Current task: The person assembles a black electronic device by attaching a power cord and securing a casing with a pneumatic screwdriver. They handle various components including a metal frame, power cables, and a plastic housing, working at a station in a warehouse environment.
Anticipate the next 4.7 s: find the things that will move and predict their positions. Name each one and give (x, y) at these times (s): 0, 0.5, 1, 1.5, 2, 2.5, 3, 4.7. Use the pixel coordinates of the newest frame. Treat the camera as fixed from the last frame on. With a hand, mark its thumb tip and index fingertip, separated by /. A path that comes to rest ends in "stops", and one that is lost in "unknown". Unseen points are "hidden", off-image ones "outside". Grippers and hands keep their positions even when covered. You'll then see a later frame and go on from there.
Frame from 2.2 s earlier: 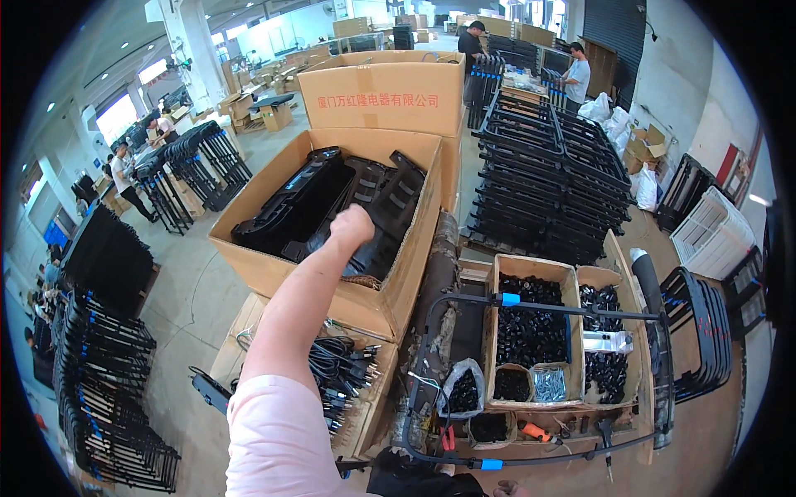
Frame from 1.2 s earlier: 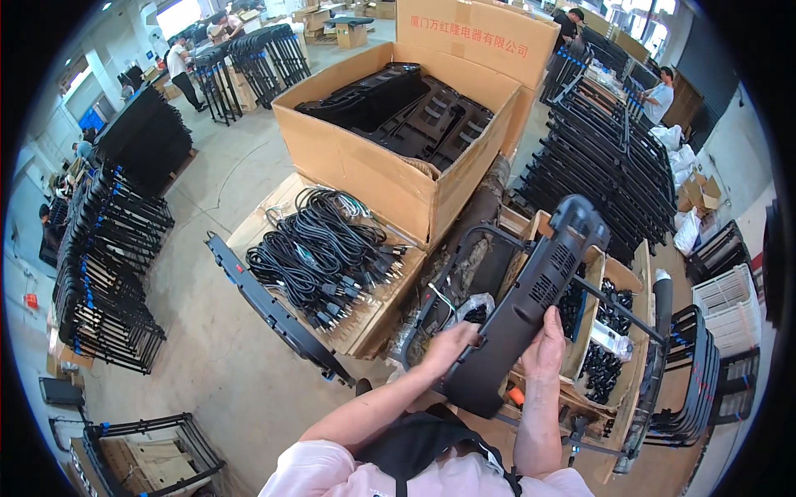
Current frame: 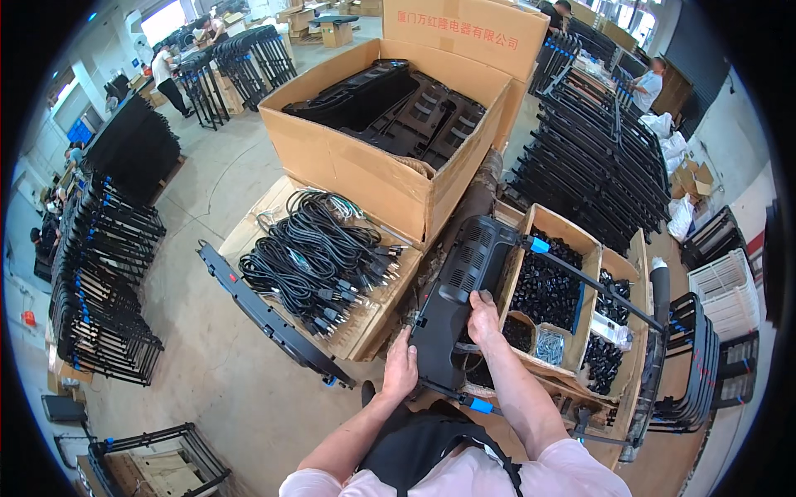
orange pneumatic screwdriver: (521, 392) (521, 392) (521, 392) (523, 396) (540, 401) (532, 434) (535, 454) (533, 373)
handful of black screws: hidden hidden hidden hidden hidden hidden (487, 371) (464, 358)
left hand: (413, 348)/(408, 328) (408, 349)/(404, 329) (457, 416)/(457, 413) (487, 386)/(493, 371) (485, 383)/(482, 376) (492, 369)/(487, 368) (487, 359)/(492, 364) (462, 338)/(471, 343)
right hand: (474, 291)/(472, 285) (468, 298)/(466, 296) (507, 436)/(499, 441) (518, 386)/(509, 390) (541, 398)/(536, 397) (527, 430)/(529, 425) (523, 450)/(533, 441) (509, 377)/(526, 349)

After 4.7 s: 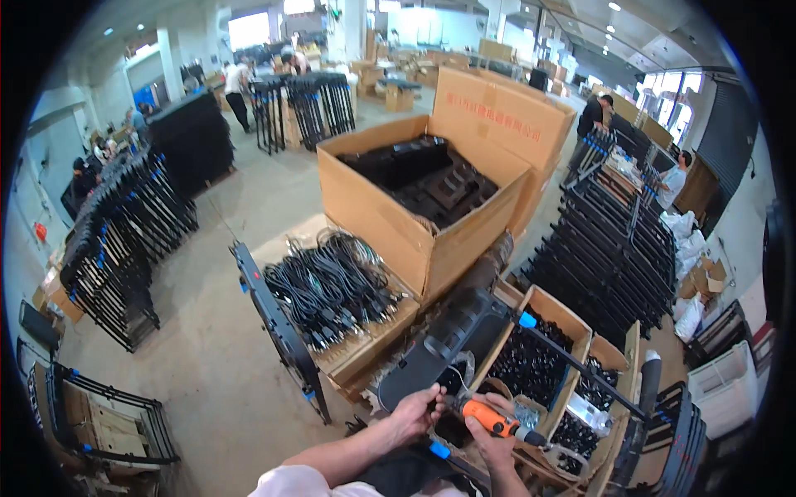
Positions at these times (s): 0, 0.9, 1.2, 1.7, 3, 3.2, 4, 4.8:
orange pneumatic screwdriver: (490, 419) (488, 354) (483, 350) (477, 351) (493, 379) (495, 411) (487, 474) (466, 460)
handful of black screws: (434, 405) (442, 377) (442, 380) (439, 379) (432, 396) (430, 408) (427, 466) hidden
left hand: (436, 387)/(443, 393) (438, 359)/(449, 366) (439, 363)/(449, 370) (438, 361)/(448, 370) (435, 377)/(443, 382) (434, 388)/(442, 395) (429, 447)/(438, 453) (424, 414)/(428, 408)
right hand: (468, 421)/(488, 398) (455, 340)/(471, 320) (451, 337)/(467, 319) (446, 338)/(462, 320) (458, 369)/(476, 346) (465, 403)/(484, 380) (465, 477)/(482, 455) (437, 457)/(457, 437)

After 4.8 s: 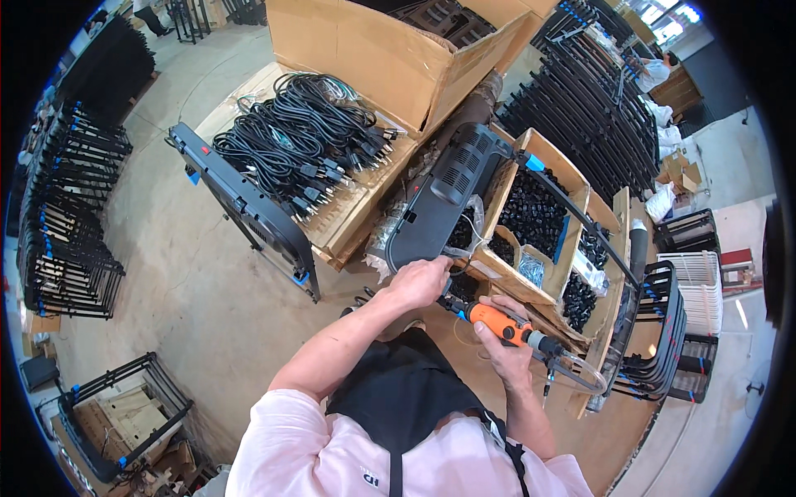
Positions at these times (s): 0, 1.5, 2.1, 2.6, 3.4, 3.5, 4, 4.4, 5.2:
orange pneumatic screwdriver: (501, 324) (481, 315) (470, 306) (449, 290) (466, 286) (467, 283) (471, 266) (461, 250) (435, 228)
handful of black screws: hidden (411, 314) (415, 307) (412, 319) (398, 300) (398, 294) (404, 278) (410, 271) (405, 288)
left hand: (443, 274)/(444, 265) (412, 289)/(420, 297) (413, 284)/(427, 288) (413, 298)/(426, 305) (400, 272)/(409, 282) (399, 264)/(409, 275) (406, 250)/(418, 257) (405, 246)/(419, 252) (405, 267)/(419, 275)
right hand: (479, 327)/(496, 299) (458, 320)/(473, 289) (446, 311)/(459, 279) (427, 296)/(432, 275) (441, 292)/(459, 259) (440, 289)/(459, 256) (446, 271)/(462, 240) (436, 254)/(453, 224) (413, 234)/(420, 215)

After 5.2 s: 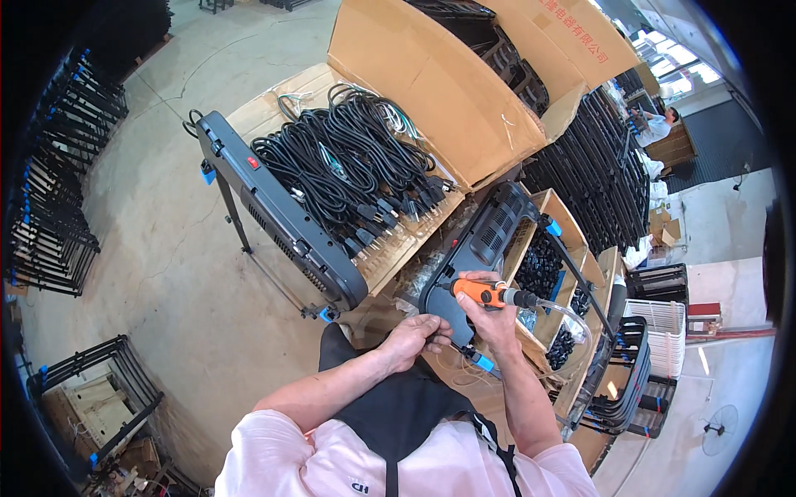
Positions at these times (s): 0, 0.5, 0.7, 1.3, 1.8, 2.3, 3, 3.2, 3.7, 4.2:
orange pneumatic screwdriver: (483, 293) (510, 305) (533, 318) (577, 298) (590, 236) (576, 209) (582, 218) (587, 218) (585, 212) (568, 192)
handful of black screws: (433, 335) (428, 333) (444, 324) (506, 289) (521, 285) (513, 277) (522, 240) (526, 232) (526, 226) (533, 246)
left hand: (436, 317)/(447, 325) (434, 310)/(443, 317) (449, 298)/(456, 307) (510, 265)/(515, 273) (522, 267)/(529, 273) (516, 261)/(521, 265) (521, 220)/(526, 227) (521, 211)/(527, 217) (520, 206)/(528, 208) (532, 226)/(538, 233)
right hand: (461, 295)/(469, 278) (486, 307)/(503, 281) (513, 319)/(529, 293) (563, 299)/(575, 279) (580, 230)/(587, 220) (564, 209)/(566, 202) (571, 214)/(576, 201) (577, 216)/(582, 203) (574, 210)/(579, 196) (556, 191)/(561, 178)

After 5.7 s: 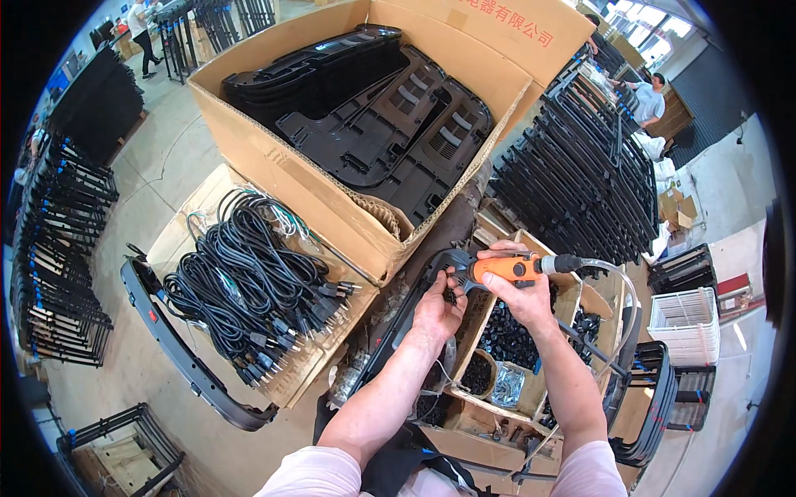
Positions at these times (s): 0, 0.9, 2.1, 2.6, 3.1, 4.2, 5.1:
orange pneumatic screwdriver: (507, 268) (467, 253) (584, 409) (580, 412) (569, 412) (532, 350) (532, 350)
handful of black screws: (450, 296) (454, 361) hidden hidden hidden hidden hidden
left hand: (439, 272)/(450, 271) (450, 343)/(462, 344) (446, 404)/(437, 403) (489, 342)/(485, 338) (489, 303)/(493, 293) (464, 398)/(464, 393) (448, 404)/(453, 398)
right hand: (486, 276)/(494, 246) (446, 265)/(451, 247) (569, 407)/(584, 386) (571, 409)/(579, 394) (560, 411)/(568, 398) (498, 380)/(498, 378) (472, 395)/(467, 391)

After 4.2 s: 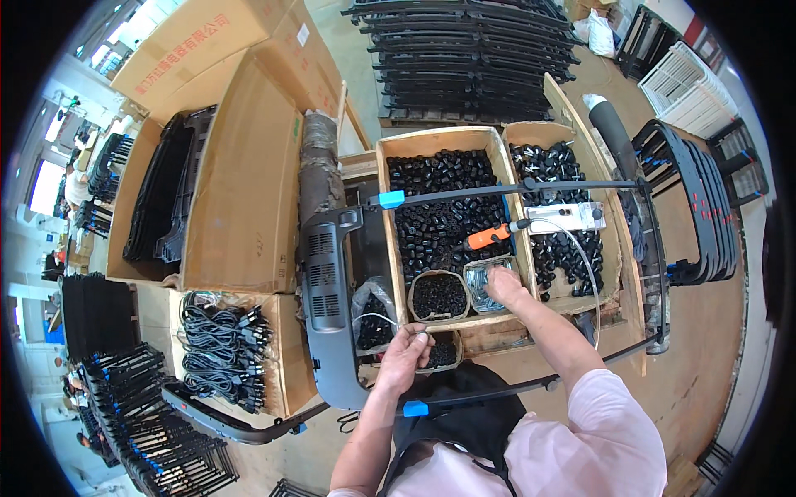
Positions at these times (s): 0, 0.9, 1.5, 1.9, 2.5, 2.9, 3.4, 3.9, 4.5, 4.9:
small black plastic foot: (420, 338) (406, 347) (389, 362) (361, 366) (325, 360) hidden hidden hidden hidden hidden
small black plastic foot: hidden hidden hidden hidden hidden hidden (353, 365) (352, 359) (315, 258) (328, 257)
left hand: (423, 334)/(425, 327) (402, 350)/(411, 340) (380, 360)/(392, 358) (356, 363)/(370, 361) (329, 394)/(342, 390) (336, 387)/(346, 376) (346, 367)/(359, 360) (346, 353)/(361, 353) (351, 376)/(371, 369) (357, 376)/(376, 370)
right hand: (491, 281)/(493, 279) (411, 332)/(412, 328) (392, 356)/(381, 348) (362, 376)/(354, 364) (327, 365)/(321, 356) (331, 357)/(325, 351) (354, 360)/(351, 357) (349, 367)/(346, 355) (316, 264)/(312, 254) (329, 264)/(329, 254)

